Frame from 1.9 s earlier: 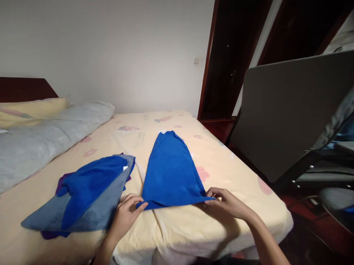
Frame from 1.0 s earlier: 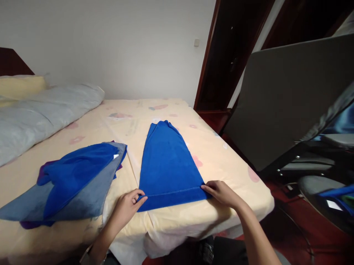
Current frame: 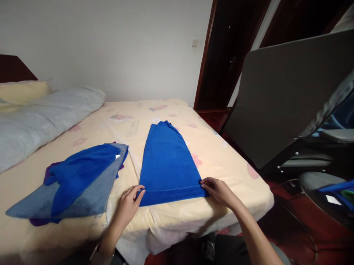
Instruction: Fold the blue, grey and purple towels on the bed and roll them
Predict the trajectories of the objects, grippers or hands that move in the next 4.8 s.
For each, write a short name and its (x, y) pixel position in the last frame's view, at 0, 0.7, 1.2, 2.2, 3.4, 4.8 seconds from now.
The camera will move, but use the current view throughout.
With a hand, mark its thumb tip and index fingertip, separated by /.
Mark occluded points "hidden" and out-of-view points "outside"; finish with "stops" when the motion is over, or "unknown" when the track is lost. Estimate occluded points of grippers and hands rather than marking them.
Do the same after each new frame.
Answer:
blue towel: (168, 166) (168, 167) (167, 165) (167, 160) (167, 163) (166, 159)
left hand: (143, 191)/(144, 189) (142, 194)/(146, 193) (138, 202)/(148, 196) (141, 183)/(142, 177) (155, 201)/(165, 190) (142, 187)/(145, 183)
right hand: (201, 184)/(200, 184) (204, 185)/(201, 186) (206, 199)/(194, 190) (202, 172)/(199, 173) (185, 186)/(179, 177) (201, 177)/(196, 173)

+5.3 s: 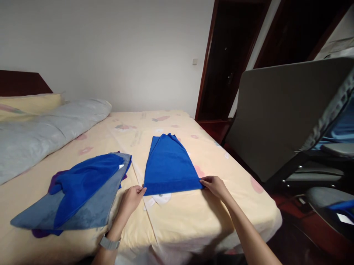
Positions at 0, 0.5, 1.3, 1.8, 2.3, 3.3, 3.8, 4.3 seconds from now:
blue towel: (170, 167) (170, 167) (171, 167) (170, 171) (170, 179) (169, 170) stops
left hand: (146, 187)/(142, 193) (147, 187)/(145, 193) (147, 185)/(143, 191) (140, 190)/(135, 193) (142, 206)/(140, 205) (142, 192)/(143, 191) (144, 189)/(141, 194) unknown
right hand: (201, 180)/(200, 182) (199, 179)/(201, 180) (200, 178)/(201, 177) (201, 186)/(201, 182) (207, 196)/(205, 193) (200, 182)/(198, 181) (198, 180)/(198, 179) (200, 179)/(200, 176)

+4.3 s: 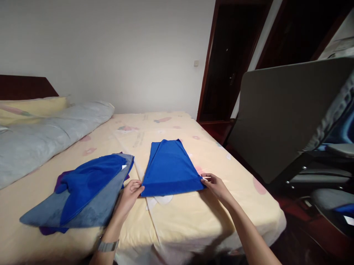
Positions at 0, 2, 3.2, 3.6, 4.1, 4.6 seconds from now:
blue towel: (170, 170) (169, 169) (172, 174) (172, 179) (172, 178) (170, 169)
right hand: (202, 180)/(202, 177) (199, 177)/(198, 177) (203, 183)/(203, 178) (207, 192)/(204, 189) (211, 202)/(198, 190) (200, 176)/(198, 177)

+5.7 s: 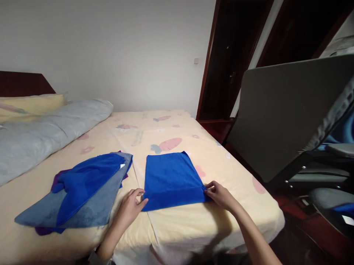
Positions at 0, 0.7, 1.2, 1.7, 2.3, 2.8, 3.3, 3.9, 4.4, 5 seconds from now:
blue towel: (173, 182) (170, 175) (170, 171) (170, 171) (172, 180) (173, 186) (173, 185) (171, 176) (171, 175) (174, 192)
left hand: (147, 197)/(146, 193) (146, 196)/(149, 190) (147, 183)/(142, 192) (148, 181)/(143, 186) (145, 190)/(142, 186) (144, 197)/(140, 197) (139, 206)/(150, 199) (147, 185)/(146, 181) (149, 177)/(145, 183) (146, 200)/(141, 201)
right hand: (206, 190)/(207, 188) (204, 183)/(199, 178) (199, 176)/(198, 175) (198, 174)/(196, 176) (202, 180)/(203, 177) (207, 191)/(204, 188) (206, 190)/(204, 186) (202, 177)/(200, 177) (198, 172)/(201, 174) (208, 190)/(208, 189)

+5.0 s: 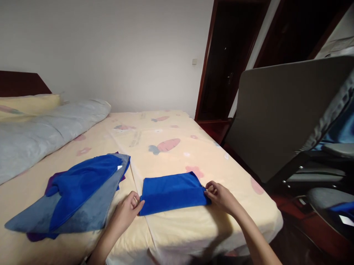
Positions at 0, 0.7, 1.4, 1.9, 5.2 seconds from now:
blue towel: (173, 194) (170, 180) (171, 182) (177, 188) hidden
left hand: (144, 202)/(139, 204) (142, 180)/(143, 181) (147, 187)/(145, 181) (147, 197)/(145, 196) (82, 194)/(79, 194)
right hand: (207, 192)/(207, 191) (199, 173)/(198, 171) (198, 175)/(196, 172) (212, 181)/(212, 178) unknown

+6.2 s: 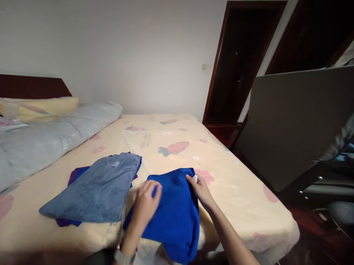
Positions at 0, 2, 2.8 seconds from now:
blue towel with white tag: (169, 211) (182, 196) (174, 167)
left hand: (161, 189)/(162, 190) (154, 125)/(151, 134) (154, 185)/(156, 185)
right hand: (187, 175)/(185, 178) (215, 123)/(220, 129) (206, 186)/(202, 187)

